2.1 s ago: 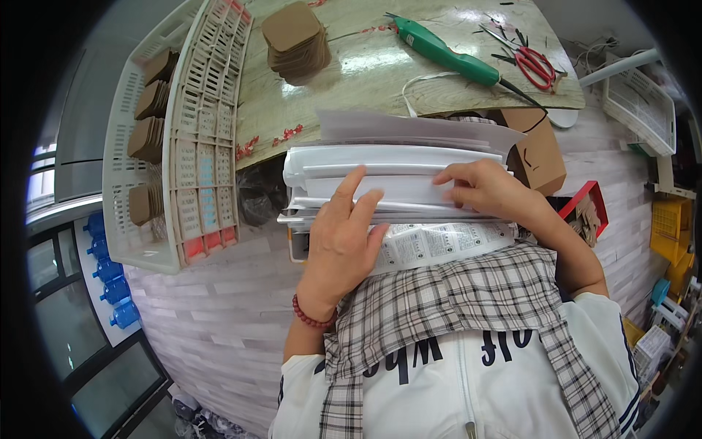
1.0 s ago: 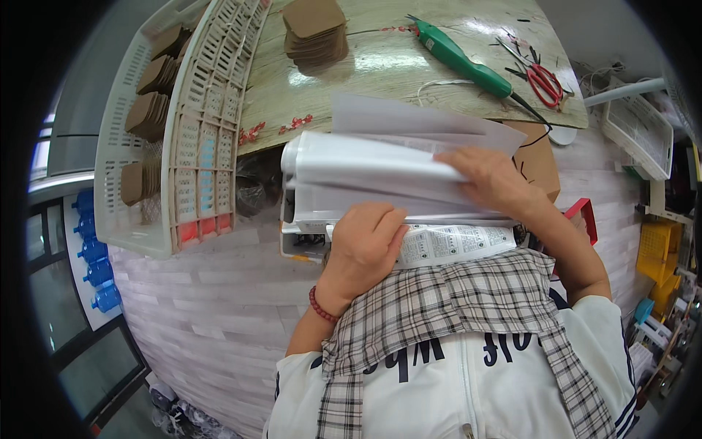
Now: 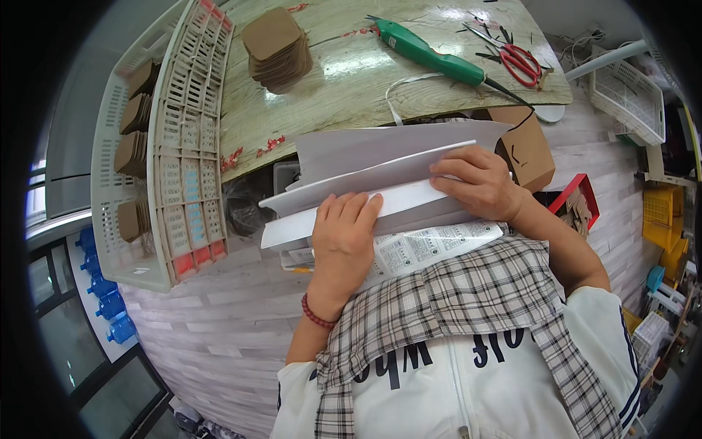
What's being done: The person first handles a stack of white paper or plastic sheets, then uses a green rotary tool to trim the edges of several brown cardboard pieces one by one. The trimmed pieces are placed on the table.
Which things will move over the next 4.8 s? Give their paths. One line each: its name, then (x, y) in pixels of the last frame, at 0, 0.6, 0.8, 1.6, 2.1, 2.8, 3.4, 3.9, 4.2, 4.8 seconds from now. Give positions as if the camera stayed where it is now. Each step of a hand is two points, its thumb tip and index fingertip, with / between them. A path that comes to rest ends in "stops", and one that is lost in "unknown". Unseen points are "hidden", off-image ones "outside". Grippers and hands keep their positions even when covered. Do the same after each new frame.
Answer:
stack of white label sheets: (389, 203) (396, 205) (409, 189) (409, 189) (408, 183) (406, 180) (406, 180) (406, 180) (406, 180) (429, 183)
printed label sheet: hidden (362, 161) (311, 91) (327, 27) (343, 44) (347, 38) (354, 27) (356, 33) outside (350, 26)
curled printed label sheet: hidden hidden hidden (414, 133) (401, 133) (392, 109) (452, 97) (581, 194) (424, 30) (530, 67)
glossy white sheet: hidden (388, 135) (414, 126) (426, 51) (446, 55) stops
left hand: (371, 222)/(381, 190) (314, 176)/(323, 163) (245, 129)/(248, 123) (273, 34)/(279, 2) (295, 52)/(304, 46) (301, 61)/(313, 49) (312, 80)/(317, 34) (317, 44)/(330, 5) (318, 11)/outside (342, 157)/(352, 136)
right hand: (452, 187)/(446, 183) (459, 132)/(448, 124) (464, 104)/(457, 98) (461, 30)/(455, 25) (496, 136)/(486, 121) (502, 103)/(502, 100) (543, 96)/(541, 80) (581, 69)/(588, 72) (518, 30)/(512, 20) (504, 139)/(507, 132)

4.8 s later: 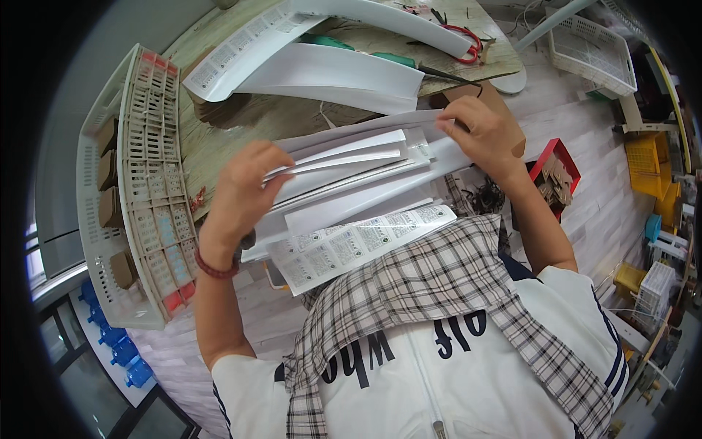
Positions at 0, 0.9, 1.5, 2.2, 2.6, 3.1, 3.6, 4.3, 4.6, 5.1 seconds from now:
stack of white label sheets: (356, 192) (355, 189) (346, 195) (350, 184) (359, 189) (362, 198) (358, 192) (353, 199) (341, 200) (341, 201)
left hand: (283, 182)/(288, 161) (267, 151)/(269, 125) (295, 175)/(296, 128) (307, 189)/(303, 162) (289, 174)/(288, 144) (340, 252)/(335, 182) (318, 219)/(343, 185) (321, 228)/(356, 186) (316, 212)/(341, 171) (327, 229)/(353, 176)
right hand: (443, 125)/(445, 117) (473, 173)/(467, 173) (442, 202)/(442, 163) (464, 113)/(473, 80) (450, 234)/(433, 200) (438, 250)/(434, 232) (444, 264)/(441, 251) (438, 265)/(432, 252) (445, 267)/(443, 253) (448, 260)/(449, 246)

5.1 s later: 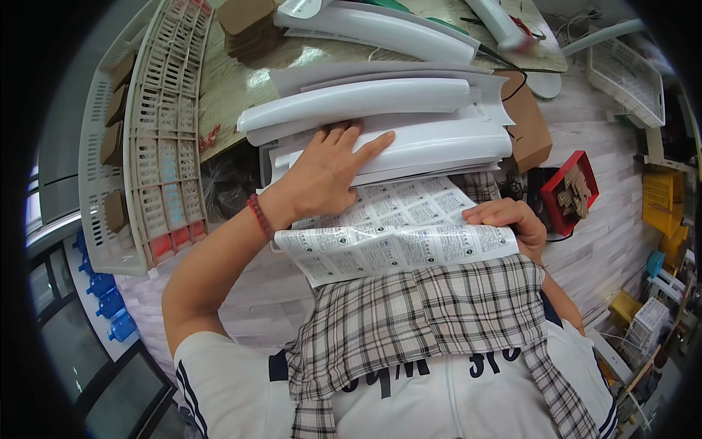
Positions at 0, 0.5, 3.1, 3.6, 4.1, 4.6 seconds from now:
stack of white label sheets: (382, 148) (384, 137) (378, 141) (377, 140) (375, 150) (368, 141)
glossy white sheet: (382, 31) (382, 31) (375, 29) (349, 34) (335, 65) (369, 122)
left hand: (349, 187)/(391, 132) (344, 164)/(377, 121) (311, 209)/(321, 191) (308, 188)/(306, 162) (297, 182)/(302, 164) (279, 164)/(298, 148)
right hand: (483, 238)/(487, 223) (510, 250)/(514, 232) (441, 74)/(440, 31) (404, 63)/(410, 34) (415, 78)/(415, 64) (411, 144)/(395, 132)

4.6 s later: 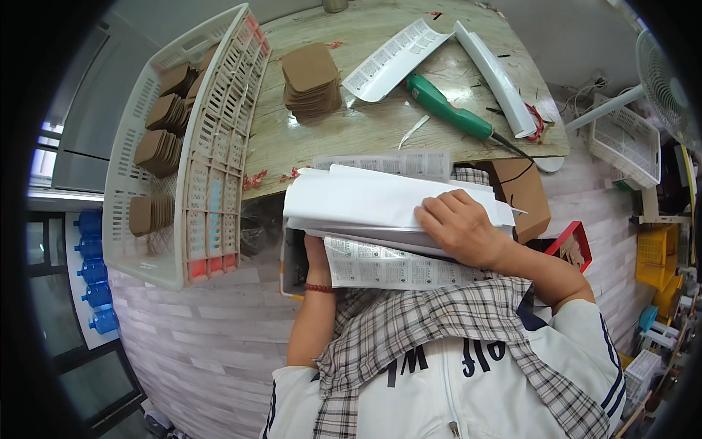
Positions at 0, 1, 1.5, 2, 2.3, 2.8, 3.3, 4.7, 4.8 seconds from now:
left hand: (311, 218)/(329, 207) (381, 232)/(391, 203) (380, 238)/(388, 208) (379, 234)/(395, 176) (378, 232)/(395, 184) (381, 228)/(395, 181) (384, 231)/(392, 189) stops
right hand: (436, 223)/(425, 213) (438, 163)/(439, 156) (433, 170)/(453, 165) (434, 169)/(442, 165) (441, 170)/(437, 159) (447, 159)/(441, 158) (451, 167)/(445, 161) (436, 173)/(442, 175) (436, 173)/(442, 176)

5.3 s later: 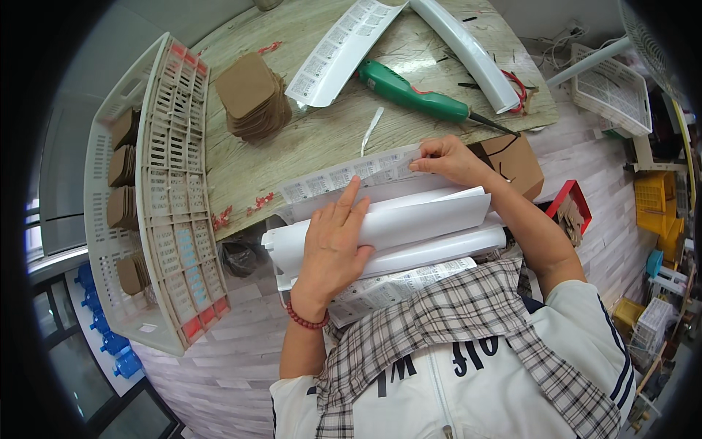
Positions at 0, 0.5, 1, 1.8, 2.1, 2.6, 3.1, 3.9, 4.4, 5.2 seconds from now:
stack of white label sheets: (384, 228) (384, 228) (384, 228) (381, 227) (376, 225) (386, 218) (386, 216) (383, 216) (387, 215) (389, 214)
left hand: (365, 250)/(366, 203) (366, 250)/(367, 203) (368, 252)/(369, 200) (374, 253)/(372, 189) (364, 251)/(368, 196) (343, 254)/(359, 223) (335, 257)/(342, 256) (329, 252)/(336, 250) (328, 233)/(330, 224) (367, 259)/(377, 214)
right hand: (412, 168)/(421, 170) (412, 166)/(421, 171) (411, 162)/(421, 169) (415, 159)/(422, 166) (412, 145)/(413, 148) (481, 157)/(471, 139) (494, 179)/(498, 170) (475, 242)/(476, 211) (478, 245)/(485, 243) (482, 207)/(478, 204)

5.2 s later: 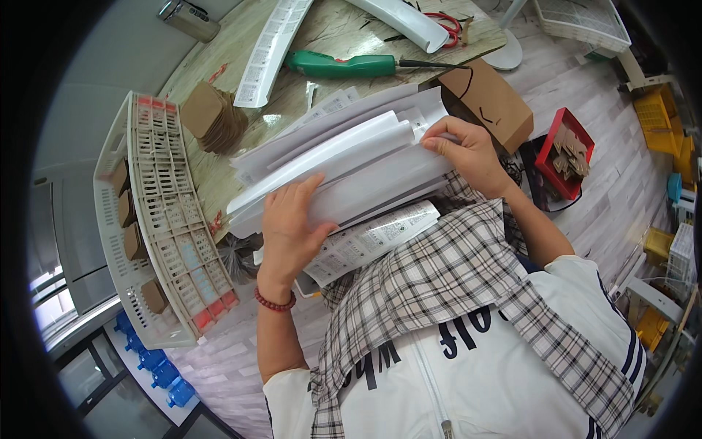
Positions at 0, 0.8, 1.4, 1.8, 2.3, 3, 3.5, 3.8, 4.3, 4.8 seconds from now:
stack of white label sheets: (349, 178) (349, 175) (347, 179) (346, 180) (344, 180) (349, 192) (321, 201) stops
large white sheet: hidden hidden hidden (360, 161) (358, 162) (297, 125) (335, 82) (336, 51) (276, 41) (293, 20)
left hand: (331, 224)/(321, 178) (307, 183)/(304, 183) (293, 169)/(291, 171) (320, 197)/(311, 167) (305, 193)/(295, 191) (242, 160)/(237, 165) (357, 150)/(341, 126) (334, 131)/(289, 95) (217, 117)/(205, 121) (200, 122)/(191, 126)
right hand: (428, 144)/(425, 142) (426, 179)/(424, 160) (435, 195)/(440, 192) (421, 150)/(423, 147) (413, 135)/(413, 106) (417, 111)/(411, 102) (360, 87)/(338, 87) (357, 55)/(339, 60) outside (359, 3)/outside

